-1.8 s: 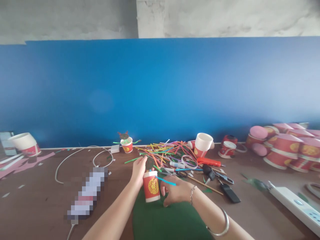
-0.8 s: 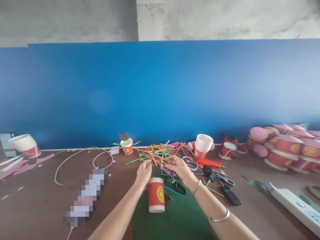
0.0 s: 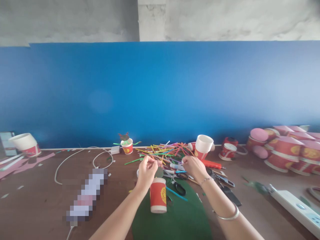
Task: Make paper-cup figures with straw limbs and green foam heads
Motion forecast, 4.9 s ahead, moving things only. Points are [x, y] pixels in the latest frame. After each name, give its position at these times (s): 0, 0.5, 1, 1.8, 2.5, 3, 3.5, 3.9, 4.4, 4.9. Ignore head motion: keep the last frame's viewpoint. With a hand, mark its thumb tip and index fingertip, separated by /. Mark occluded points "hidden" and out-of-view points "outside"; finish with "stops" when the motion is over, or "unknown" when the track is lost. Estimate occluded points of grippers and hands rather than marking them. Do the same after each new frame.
white tape roll: [186, 161] [170, 155] [164, 157] [165, 162] [177, 162] [184, 162] [189, 166] stops
left hand: [158, 161]/[155, 164] [154, 158]/[157, 161] [161, 164]/[162, 161] [164, 165]/[163, 167] [162, 165]/[162, 168] [157, 159]/[161, 164] [161, 160]/[163, 167] [152, 155]/[156, 149] [156, 156]/[160, 149] [161, 159]/[164, 152]
right hand: [188, 164]/[184, 165] [171, 161]/[171, 165] [166, 165]/[166, 169] [167, 166]/[168, 173] [166, 167]/[167, 172] [184, 166]/[182, 166] [168, 165]/[166, 167] [163, 165]/[163, 168] [160, 166]/[161, 169] [161, 166]/[164, 168]

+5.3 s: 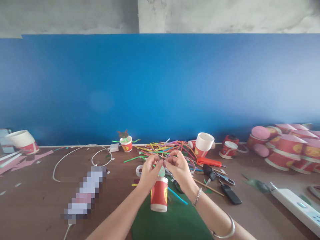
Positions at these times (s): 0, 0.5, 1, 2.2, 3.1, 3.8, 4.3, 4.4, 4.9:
right hand: [164, 161]/[170, 157] [167, 160]/[167, 162] [166, 162]/[165, 165] [166, 162]/[162, 164] [166, 162]/[163, 166] [170, 160]/[168, 163] [180, 164]/[176, 163] [179, 166]/[174, 166] [174, 163]/[172, 160]

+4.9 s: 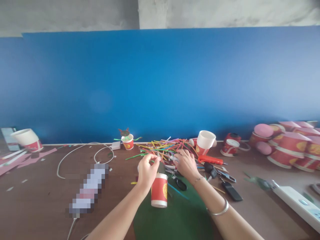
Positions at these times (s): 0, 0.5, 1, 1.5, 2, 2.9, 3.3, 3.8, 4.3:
red paper-cup figure with straw arms and green foam head: [159, 190] [159, 190] [159, 190] [158, 190] [160, 194] [162, 193] [163, 192] stops
left hand: [159, 158]/[159, 161] [157, 157]/[157, 159] [158, 160]/[159, 161] [156, 163]/[151, 153] [158, 164]/[156, 153] [160, 163]/[156, 153] [160, 162]/[156, 153] [161, 162]/[156, 153] [165, 163]/[163, 159]
right hand: [175, 160]/[173, 158] [167, 161]/[166, 159] [166, 160]/[162, 157] [172, 157]/[170, 158] [170, 159]/[169, 160] [168, 159]/[168, 160] [169, 158]/[168, 160] [168, 158]/[168, 158] [167, 161]/[167, 155]

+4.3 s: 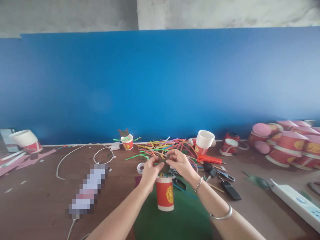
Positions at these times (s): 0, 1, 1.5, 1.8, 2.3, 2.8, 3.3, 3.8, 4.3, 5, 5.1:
red paper-cup figure with straw arms and green foam head: [165, 193] [154, 176] [152, 175] [151, 171] stops
white tape roll: [193, 167] [193, 167] [193, 167] [193, 167] hidden hidden hidden [184, 162] [176, 161] [174, 165] [174, 165]
small green foam piece: hidden hidden hidden hidden hidden [171, 167] [170, 172] [170, 177] [170, 181] [169, 175] [169, 176]
left hand: [165, 163]/[162, 159] [153, 152]/[153, 150] [151, 150]/[151, 154] [150, 150]/[150, 153] [152, 154]/[149, 145] [171, 176]/[170, 176] [174, 179]/[170, 183] [175, 181]/[173, 179] [170, 179]/[172, 181] [169, 180]/[170, 172] [169, 181]/[171, 176]
right hand: [166, 161]/[167, 155] [174, 170]/[171, 172] [177, 189]/[173, 189] [180, 184]/[176, 186] [181, 170]/[178, 172] [178, 173]/[169, 166] [183, 162]/[181, 164] [186, 165]/[186, 167] [181, 171]/[181, 171] [178, 176]/[175, 178] [178, 176]/[175, 178]

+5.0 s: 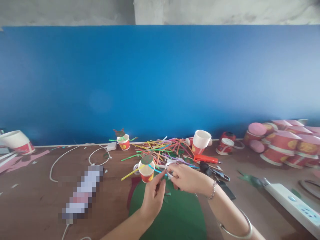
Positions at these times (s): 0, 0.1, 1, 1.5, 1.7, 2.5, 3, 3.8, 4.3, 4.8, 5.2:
white tape roll: [170, 166] [170, 166] [177, 161] [179, 159] [180, 159] [183, 159] stops
small green foam piece: [166, 175] [166, 176] [159, 170] [158, 178] [158, 180] [163, 185] [164, 185] [164, 184] [168, 177] stops
left hand: [165, 181]/[167, 173] [165, 181]/[167, 176] [160, 173]/[161, 174] [162, 168]/[168, 173] [159, 167]/[165, 172] [158, 167]/[165, 178] [157, 168]/[167, 181] [158, 169]/[167, 180] [172, 176]/[174, 180] [171, 176]/[172, 184] [172, 176]/[175, 183]
right hand: [174, 177]/[171, 178] [174, 177]/[171, 179] [165, 171]/[174, 177] [181, 163]/[179, 165] [174, 163]/[172, 165] [167, 180]/[166, 185] [170, 180]/[167, 186] [169, 180]/[166, 182] [175, 173]/[172, 177] stops

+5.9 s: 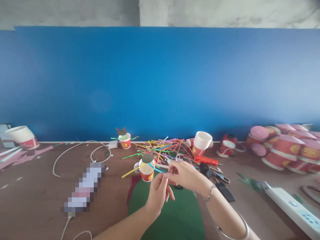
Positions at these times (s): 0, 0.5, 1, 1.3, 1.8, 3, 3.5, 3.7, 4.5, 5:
small green foam piece: [167, 174] [165, 171] [165, 171] [165, 172] [166, 172] [168, 174] [172, 164] [171, 162] [168, 165] [154, 165]
left hand: [169, 172]/[171, 182] [167, 173]/[168, 181] [166, 174]/[165, 180] [167, 176]/[167, 181] [168, 179]/[169, 184] [169, 179]/[170, 184] [163, 175]/[169, 173] [161, 176]/[164, 174] [164, 168]/[167, 168] [149, 173]/[156, 166]
right hand: [169, 172]/[170, 173] [169, 171]/[172, 181] [173, 167]/[172, 172] [174, 174]/[175, 183] [175, 175]/[174, 183] [173, 172]/[173, 178] [174, 163]/[175, 170] [172, 160]/[173, 168] [177, 167]/[171, 168] [172, 172]/[168, 169]

